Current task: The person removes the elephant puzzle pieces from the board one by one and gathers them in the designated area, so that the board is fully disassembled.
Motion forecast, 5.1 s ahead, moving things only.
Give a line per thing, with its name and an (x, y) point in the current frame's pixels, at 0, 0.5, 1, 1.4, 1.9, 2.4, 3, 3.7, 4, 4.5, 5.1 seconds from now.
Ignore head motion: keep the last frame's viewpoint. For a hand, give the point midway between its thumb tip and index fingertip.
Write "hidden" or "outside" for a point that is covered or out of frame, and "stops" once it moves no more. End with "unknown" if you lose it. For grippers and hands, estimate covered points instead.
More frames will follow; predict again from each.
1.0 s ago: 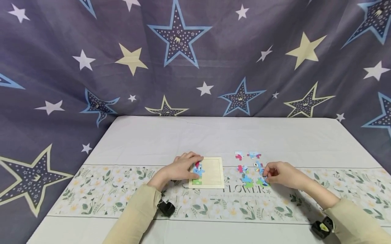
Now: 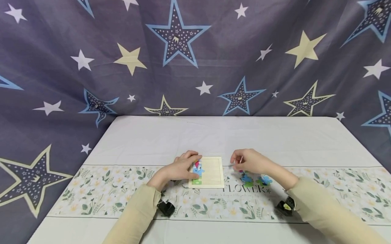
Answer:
right hand: (228, 165) (214, 166) (204, 165) (200, 164) (198, 164) (196, 164) (194, 164) (195, 164) (195, 164) (195, 163) (193, 160)

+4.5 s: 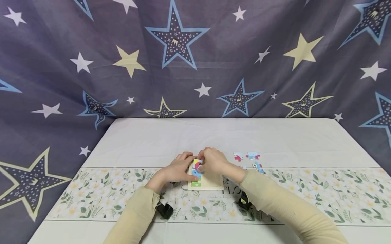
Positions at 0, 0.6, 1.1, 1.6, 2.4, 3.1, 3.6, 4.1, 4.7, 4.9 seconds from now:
yellow and pink puzzle piece: (197, 164) (196, 164) (198, 161) (206, 159) (221, 155) (240, 149) (251, 149) (260, 151) (266, 153) (266, 153)
right hand: (194, 164) (193, 162) (195, 159) (202, 155) (217, 152) (236, 146) (247, 145) (257, 147) (263, 150) (263, 150)

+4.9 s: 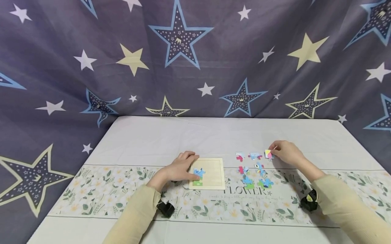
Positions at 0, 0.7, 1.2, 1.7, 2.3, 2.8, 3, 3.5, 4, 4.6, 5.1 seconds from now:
right hand: (265, 150) (266, 151) (265, 152) (254, 150) (227, 155) (205, 163) (199, 167) (196, 173) stops

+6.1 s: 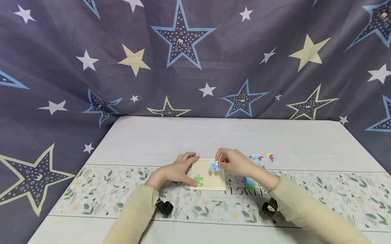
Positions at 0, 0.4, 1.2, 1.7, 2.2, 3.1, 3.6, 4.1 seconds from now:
light blue puzzle piece: (214, 166) (226, 165) (247, 165) (260, 165) (271, 166) (276, 169) stops
right hand: (213, 163) (224, 162) (246, 161) (258, 160) (267, 162) (273, 165) stops

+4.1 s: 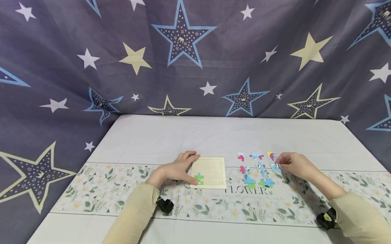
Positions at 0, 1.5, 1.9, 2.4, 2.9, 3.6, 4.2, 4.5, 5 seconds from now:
right hand: (272, 165) (232, 159) (218, 163) (201, 174) (195, 178) (196, 178) (196, 177) (196, 177) (196, 174)

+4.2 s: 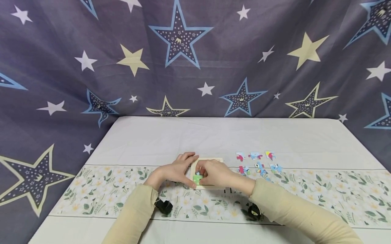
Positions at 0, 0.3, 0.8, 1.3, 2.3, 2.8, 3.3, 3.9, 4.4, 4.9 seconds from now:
green puzzle piece: (197, 179) (198, 179) (198, 179) (206, 176) (233, 174) (249, 173) (267, 173) (280, 179) (282, 182) hidden
right hand: (194, 178) (194, 177) (195, 175) (202, 171) (230, 169) (244, 168) (262, 167) (274, 173) (275, 176) unknown

